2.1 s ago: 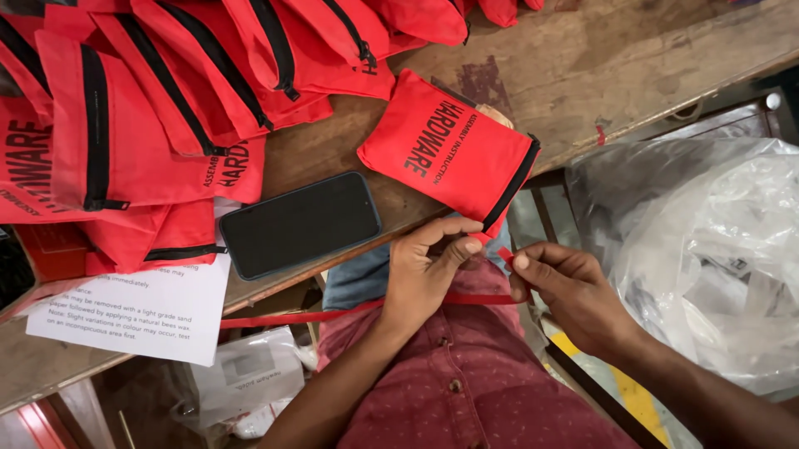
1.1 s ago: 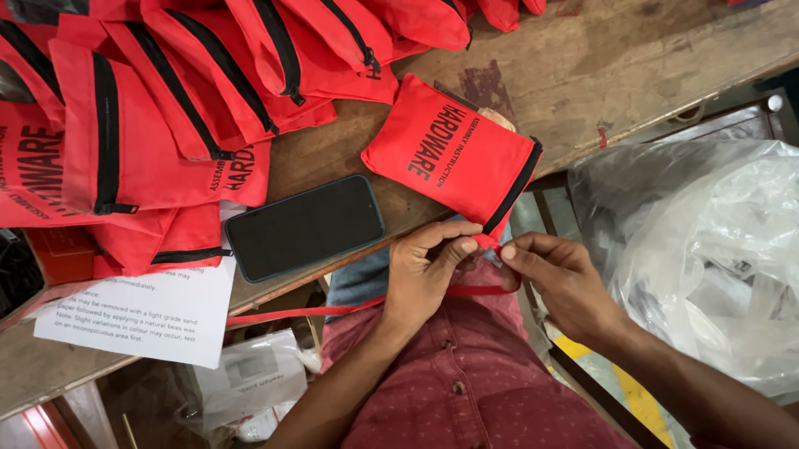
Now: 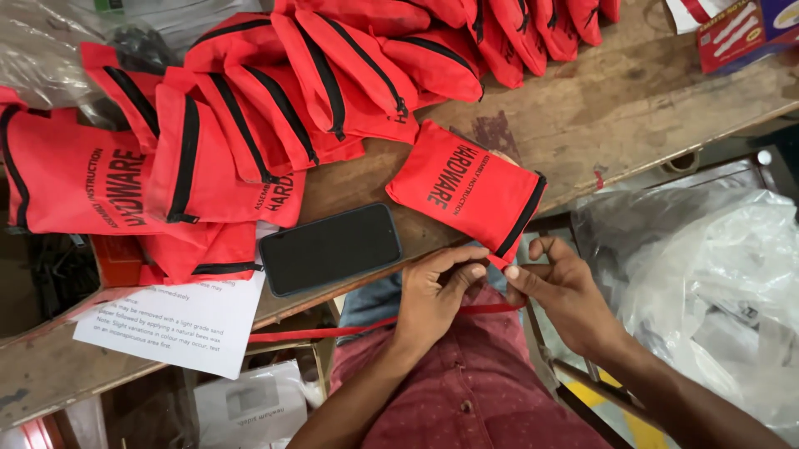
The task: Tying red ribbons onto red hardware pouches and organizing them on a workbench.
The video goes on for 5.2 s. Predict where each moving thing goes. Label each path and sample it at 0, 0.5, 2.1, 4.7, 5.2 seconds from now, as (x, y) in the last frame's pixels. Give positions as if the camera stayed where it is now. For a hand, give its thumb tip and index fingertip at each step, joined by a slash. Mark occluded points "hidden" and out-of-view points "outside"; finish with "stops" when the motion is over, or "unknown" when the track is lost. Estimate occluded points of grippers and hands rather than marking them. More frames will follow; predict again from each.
red hardware pouch: (467, 188) (464, 184) (468, 185) (436, 302) (465, 297)
long red ribbon: (472, 309) (479, 302) (370, 321) (354, 347) (351, 357)
left hand: (480, 267)/(486, 252) (488, 265)/(495, 250) (494, 265)/(493, 248) (517, 327)/(529, 339) (521, 355)/(529, 342)
right hand: (514, 270)/(529, 259) (517, 266)/(527, 250) (508, 275)/(512, 265) (624, 217)/(608, 204) (592, 293)/(580, 296)

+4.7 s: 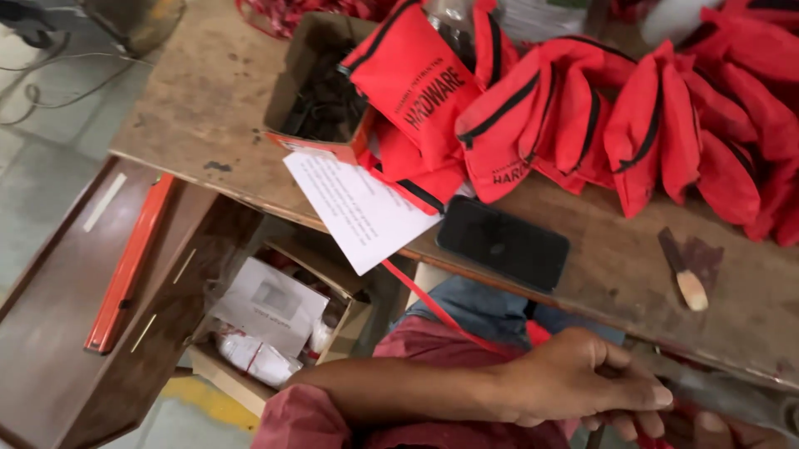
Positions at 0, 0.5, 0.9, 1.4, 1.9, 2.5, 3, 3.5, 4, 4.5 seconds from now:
red hardware pouch: (539, 334) (583, 347) (599, 352) (607, 373) (612, 391) (614, 400) (607, 403) (618, 389) (610, 391) (603, 381)
long red ribbon: (443, 314) (448, 318) (453, 294) (481, 292) (494, 292) (516, 293) (477, 306) (486, 310) (475, 308) (463, 302)
left hand: (660, 396)/(652, 415) (665, 415)/(664, 415) (632, 390)/(636, 392) (632, 378)/(630, 369) (612, 360)/(628, 347) (614, 349)/(640, 336) (596, 364)/(601, 370) (619, 368)/(626, 369) (620, 365)/(623, 372) (594, 337)/(596, 361)
right hand: (777, 401)/(761, 380) (697, 438)/(677, 433) (617, 409)/(635, 399) (626, 366)/(626, 358) (617, 343)/(611, 343) (611, 334)/(604, 351) (594, 383)/(631, 343) (637, 374)/(664, 369) (659, 396)/(661, 387) (668, 395)/(663, 394)

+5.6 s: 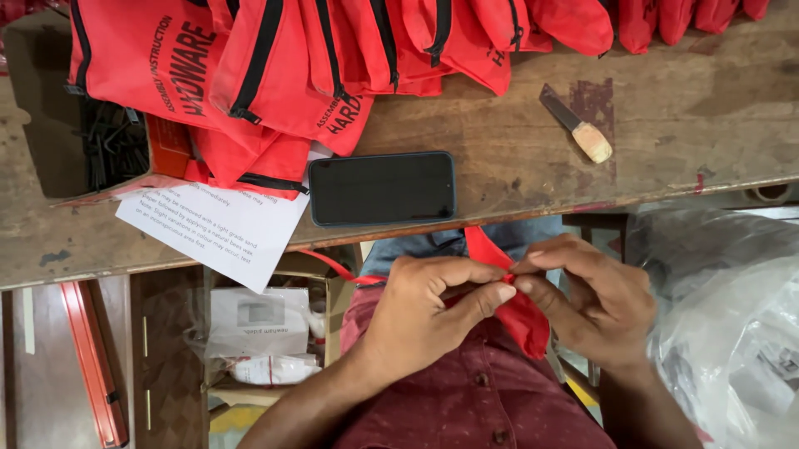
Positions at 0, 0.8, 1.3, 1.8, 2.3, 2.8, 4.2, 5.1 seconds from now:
red hardware pouch: (516, 306) (513, 290) (515, 307) (527, 314) (502, 312) (570, 273) (756, 120) (756, 120)
long red ribbon: (350, 277) (359, 271) (354, 279) (360, 289) (349, 274) (378, 300) (407, 283) (580, 286)
small wooden-handled knife: (577, 126) (577, 126) (577, 126) (577, 126) (577, 126) (577, 126) (633, 275) (548, 301)
left hand: (509, 292)/(504, 280) (500, 291)/(500, 277) (513, 278)/(513, 274) (521, 279)/(532, 277) (498, 267)/(497, 267) (533, 349)/(531, 336) (528, 278)/(530, 279) (556, 331)/(598, 276)
right hand: (520, 280)/(533, 251) (523, 276)/(522, 255) (540, 267)/(528, 256) (543, 277)/(556, 267) (521, 317)/(524, 317) (584, 332)/(601, 289) (630, 285)/(633, 264) (559, 330)/(564, 306)

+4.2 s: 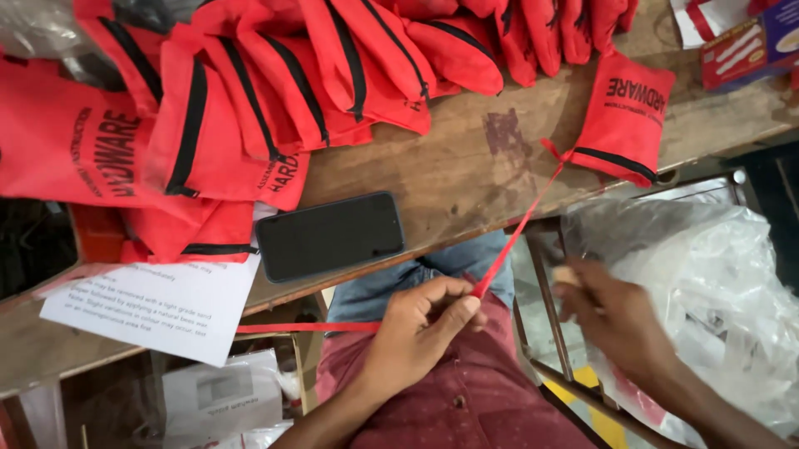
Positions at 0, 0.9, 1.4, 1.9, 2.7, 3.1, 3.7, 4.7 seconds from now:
red hardware pouch: (623, 118) (623, 118) (623, 118) (623, 118) (623, 118) (623, 118) (655, 101) outside
long red ribbon: (362, 327) (517, 298) (309, 319) (310, 311) (318, 299) (311, 311) (306, 322) (366, 321)
small wooden-handled knife: (564, 277) (494, 316) (493, 291) (495, 274) (613, 228) (563, 244) (452, 139) (452, 139)
left hand: (472, 299)/(476, 299) (504, 344)/(530, 286) (483, 331)/(492, 256) (473, 277)/(470, 272) (464, 259)/(456, 251) (460, 281)/(459, 225) (426, 349)/(435, 296) (356, 323)/(371, 299)
right hand: (565, 286)/(563, 266) (512, 341)/(512, 318) (512, 312)/(506, 293) (499, 294)/(493, 291) (631, 237)/(630, 247) (573, 256)/(564, 254) (522, 180)/(539, 116) outside

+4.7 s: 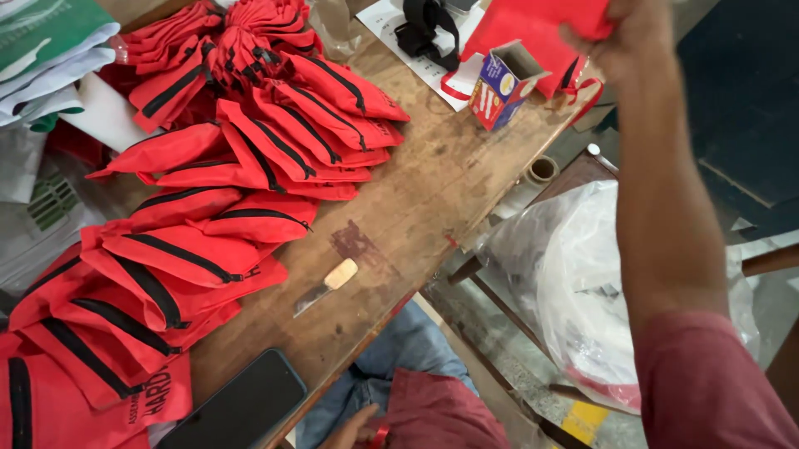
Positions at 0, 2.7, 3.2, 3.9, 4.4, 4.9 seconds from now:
long red ribbon: (378, 435) (371, 346) outside outside (255, 446) outside
red hardware pouch: hidden hidden (388, 38) (369, 216) (334, 216) (320, 238)
left hand: (369, 443)/(373, 409) (377, 359)/(371, 331) (375, 402)/(369, 371) (364, 387)/(363, 368) (365, 376)/(361, 358) (364, 361)/(345, 343)
right hand: outside (373, 50)/(365, 35) (407, 27)/(415, 33) (425, 199)/(419, 201) (395, 202)/(374, 209) (408, 340)/(387, 330)

